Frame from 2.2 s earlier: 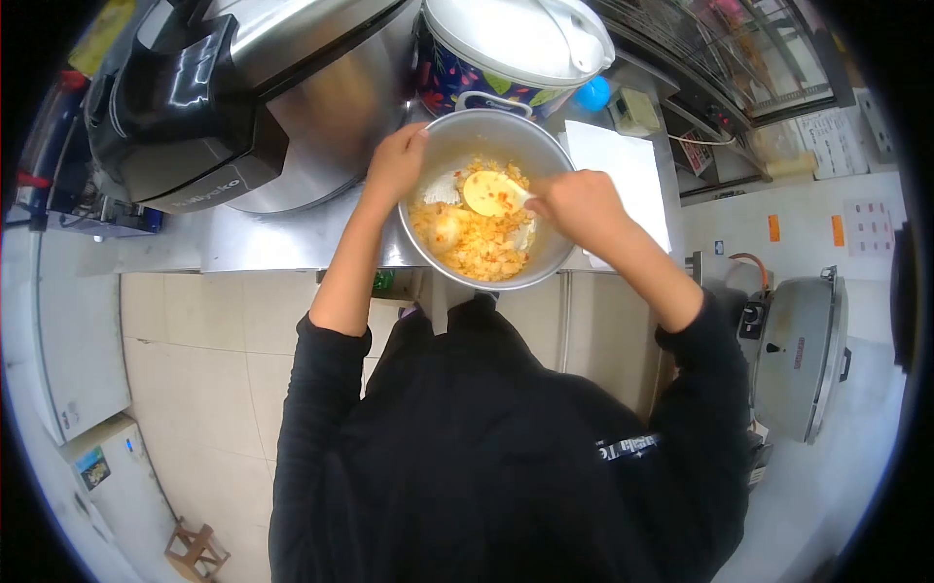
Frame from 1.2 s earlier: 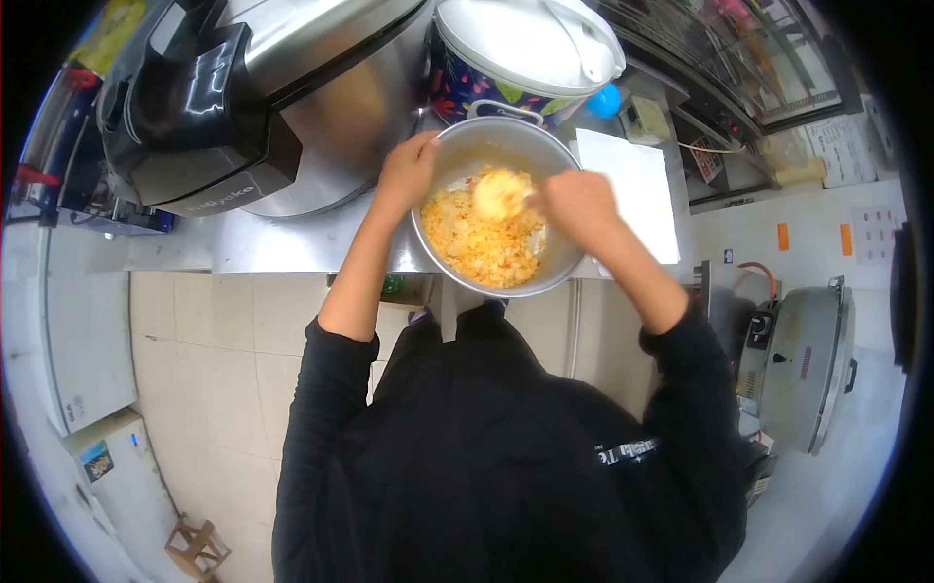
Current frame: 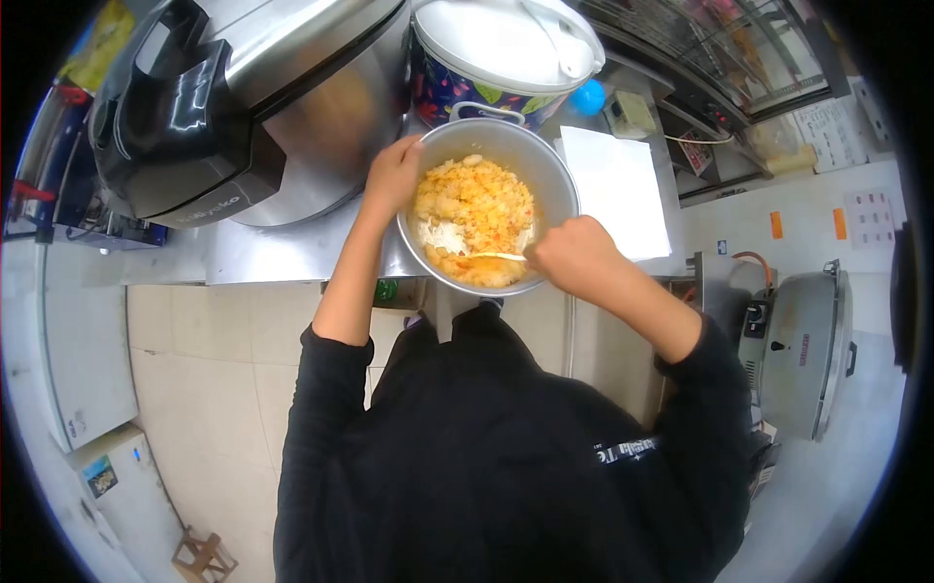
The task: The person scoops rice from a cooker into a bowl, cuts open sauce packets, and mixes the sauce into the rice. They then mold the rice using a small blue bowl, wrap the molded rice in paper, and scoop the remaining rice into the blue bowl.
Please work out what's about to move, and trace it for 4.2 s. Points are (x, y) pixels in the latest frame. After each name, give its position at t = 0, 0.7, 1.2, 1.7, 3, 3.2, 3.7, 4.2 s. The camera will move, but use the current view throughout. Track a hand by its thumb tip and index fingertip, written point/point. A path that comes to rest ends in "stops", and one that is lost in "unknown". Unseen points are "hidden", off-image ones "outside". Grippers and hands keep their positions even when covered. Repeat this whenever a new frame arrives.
white rice paddle: (489, 258) (514, 231) (514, 231) (499, 224) (495, 215) (518, 170) (524, 161) (496, 131)
small blue bowl: (587, 98) (587, 98) (611, 101) (383, 329) (371, 233) (435, 204) (452, 203) (453, 182)
left hand: (419, 144)/(420, 140) (394, 134)/(401, 124) (484, 234)/(479, 211) (339, 325)/(370, 291) (312, 234)/(358, 210) (382, 188)/(419, 176) (415, 182)/(434, 172) (405, 162)/(448, 158)
right hand: (537, 258)/(543, 261) (601, 125)/(600, 119) (614, 133)/(601, 83) (535, 256)/(524, 217) (547, 193)/(536, 188) (587, 147)/(573, 141) (587, 140)/(579, 135) (584, 154)/(578, 141)

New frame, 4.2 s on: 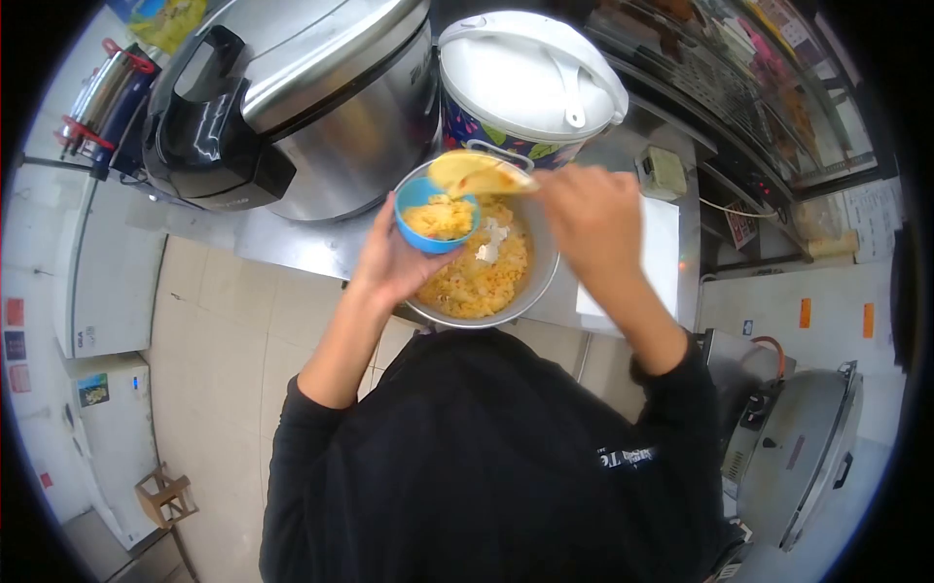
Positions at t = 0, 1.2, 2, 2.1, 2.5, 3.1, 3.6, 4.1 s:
white rice paddle: (482, 175) (483, 268) (458, 204) (475, 181) (472, 219) (475, 188) (507, 248) (471, 287)
small blue bowl: (436, 216) (360, 225) (440, 221) (438, 214) (423, 205) (400, 194) (408, 205) hidden
molded orange rice portion: (438, 219) (368, 231) (448, 216) (448, 212) (423, 195) (406, 197) (416, 209) hidden
left hand: (390, 193)/(437, 193) (320, 210)/(369, 204) (413, 201)/(446, 196) (407, 196)/(443, 189) (399, 188)/(440, 185) (365, 174)/(406, 170) (372, 182)/(418, 180) unknown
right hand: (548, 209)/(543, 194) (518, 257)/(502, 248) (500, 251)/(499, 216) (526, 239)/(521, 204) (557, 240)/(533, 217) (508, 209)/(503, 204) (526, 239)/(528, 242) (502, 285)/(485, 278)

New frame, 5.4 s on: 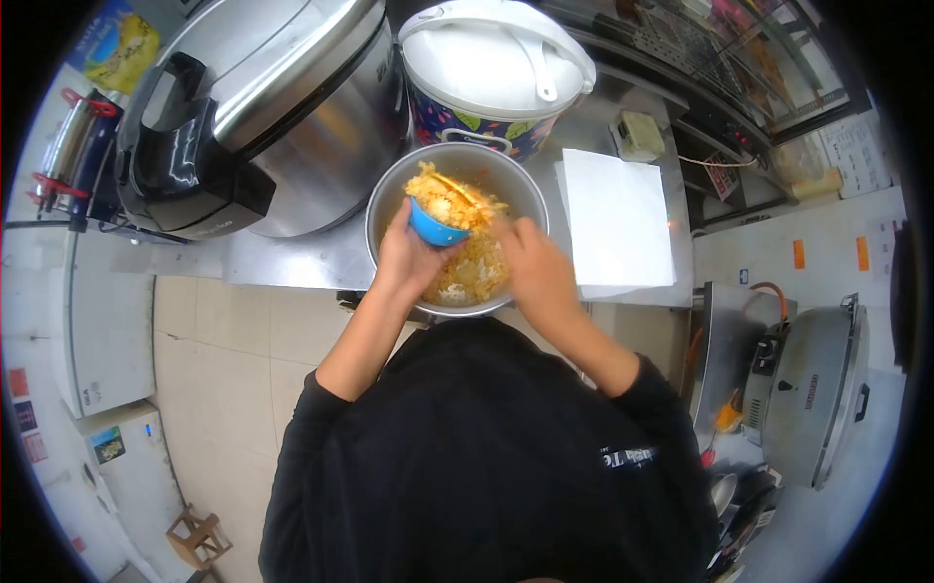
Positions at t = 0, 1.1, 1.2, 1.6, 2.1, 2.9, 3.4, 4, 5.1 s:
white rice paddle: (461, 194) (489, 169) (469, 174) (516, 199) (494, 239) (468, 218) (451, 273) (491, 206) (475, 184)
small blue bowl: (439, 219) (432, 208) (444, 216) (429, 214) (422, 221) (400, 187) (396, 197) (383, 209) (428, 215)
molded orange rice portion: (442, 201) (433, 199) (446, 212) (430, 211) (429, 214) (405, 179) (397, 190) (388, 202) (435, 208)
left hand: (407, 197)/(440, 191) (397, 190)/(441, 182) (411, 190)/(456, 185) (392, 198)/(437, 188) (384, 212)/(425, 189) (357, 179)/(395, 157) (350, 196)/(396, 173) (343, 198)/(384, 182) (396, 194)/(431, 186)
right hand: (512, 255)/(505, 220) (543, 212)/(535, 206) (532, 212)/(522, 208) (574, 228)/(567, 227) (504, 211)/(515, 205) (504, 230)/(506, 226) (485, 264)/(473, 259) (532, 214)/(535, 201) (531, 237)/(517, 211)

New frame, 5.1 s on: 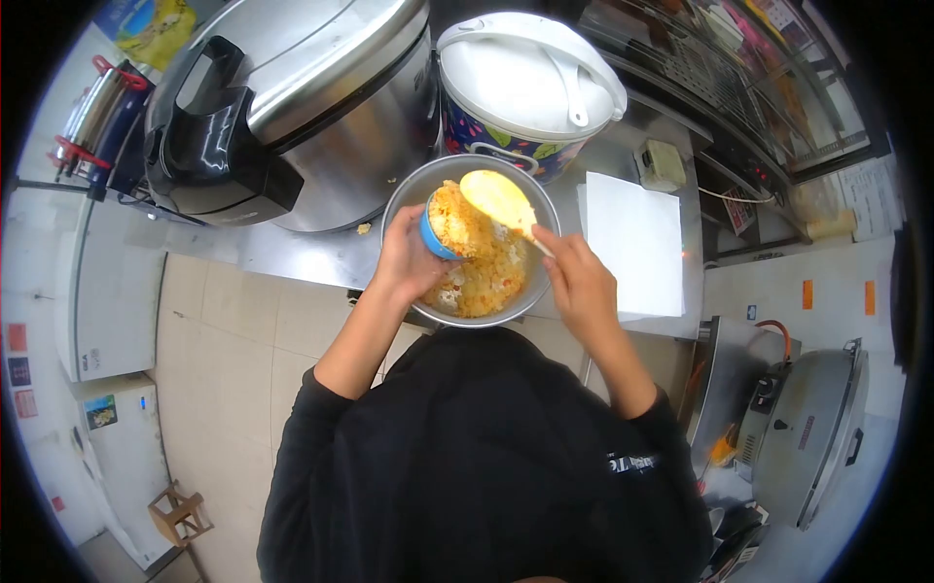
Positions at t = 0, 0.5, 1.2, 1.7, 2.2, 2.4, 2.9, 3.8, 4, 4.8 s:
white rice paddle: (501, 203) (502, 200) (487, 225) (484, 224) (487, 221) (513, 208) (493, 217) (513, 211) (504, 218) (512, 214)
left hand: (421, 203)/(457, 198) (439, 194)/(472, 199) (435, 199)/(468, 201) (435, 198)/(464, 195) (430, 205)/(463, 199) stops
right hand: (550, 260)/(540, 233) (553, 256)/(542, 234) (544, 276)/(533, 255) (541, 275)/(532, 255) (535, 278)/(528, 258) (542, 272)/(536, 252) (537, 279)/(528, 258) (538, 275)/(534, 253) (537, 281)/(532, 256) (545, 275)/(537, 257)

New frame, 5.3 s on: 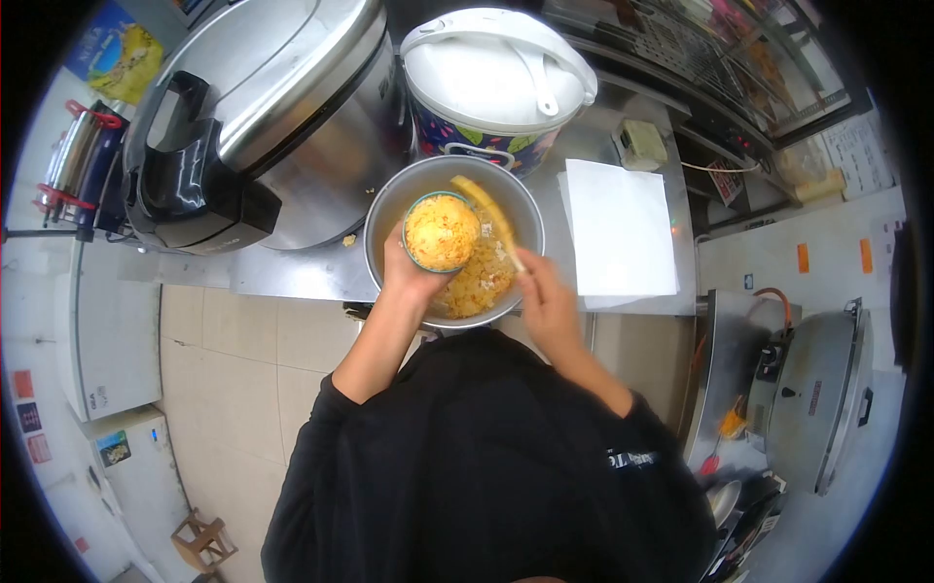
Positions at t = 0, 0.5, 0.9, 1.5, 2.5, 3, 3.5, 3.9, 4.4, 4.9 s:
white rice paddle: (489, 213) (466, 223) (451, 230) (472, 243) stops
small blue bowl: (441, 232) (439, 229) (440, 226) (432, 213) (589, 226) (681, 262) (673, 249) (643, 223) (654, 225) (599, 134)
molded orange rice portion: (441, 232) (437, 229) (437, 226) (429, 214) (598, 226) (688, 262) (680, 249) (670, 241) (654, 230) (654, 230)
left hand: (413, 215)/(441, 198) (410, 216)/(436, 197) (411, 220)/(437, 199) (401, 210)/(431, 192) (458, 220)/(458, 203) (456, 190)/(483, 203) (621, 273)/(626, 260) (618, 299)/(625, 283) (596, 295)/(599, 287) (611, 281)/(604, 274)
right hand: (522, 277)/(514, 253) (507, 288)/(499, 261) (501, 292)/(487, 262) (482, 200)/(456, 181) (620, 227)/(578, 208) (703, 258)/(670, 247) (700, 240)/(667, 233) (638, 241)/(646, 211) (649, 236)/(661, 205) (589, 148)/(605, 118)

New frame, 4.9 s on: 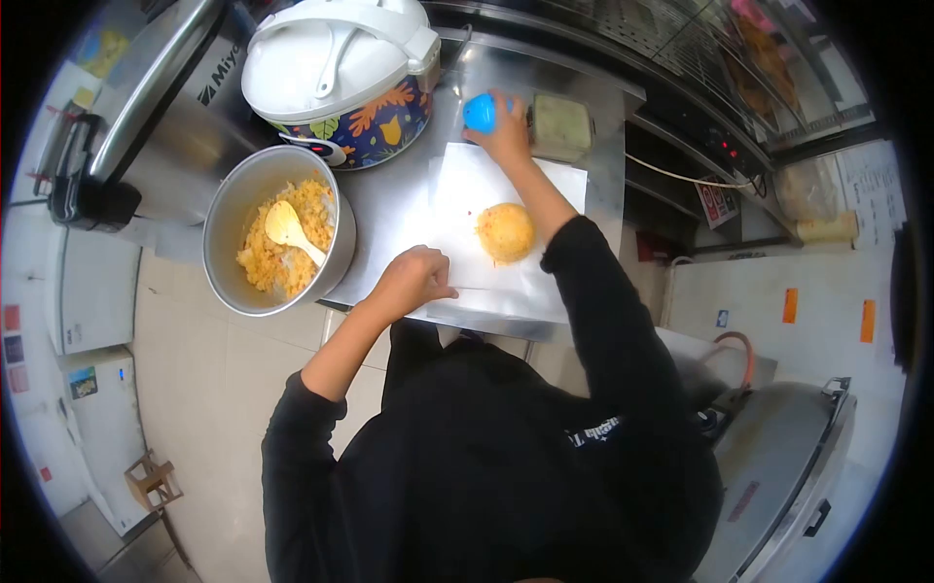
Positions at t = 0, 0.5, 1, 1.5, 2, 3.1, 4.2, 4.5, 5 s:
white wrapping paper sheet: (504, 226) (506, 223) (500, 232) (503, 228) (502, 226) (500, 241) (505, 247) (510, 252) (490, 249)
left hand: (448, 292)/(436, 281) (438, 283)/(442, 276) (426, 239)/(424, 244) (499, 306)/(507, 264) (500, 304)/(508, 261) (507, 295)/(509, 253) (461, 230)/(463, 223) (461, 253)/(466, 234) (470, 264)/(472, 236)
right hand: (468, 130)/(496, 94) (558, 301)/(558, 283) (569, 265)/(563, 274) (551, 220)/(557, 189) (550, 219)/(554, 193) (514, 229)/(505, 220) (486, 273)/(476, 252) (484, 272)/(477, 251) (498, 281)/(486, 235)

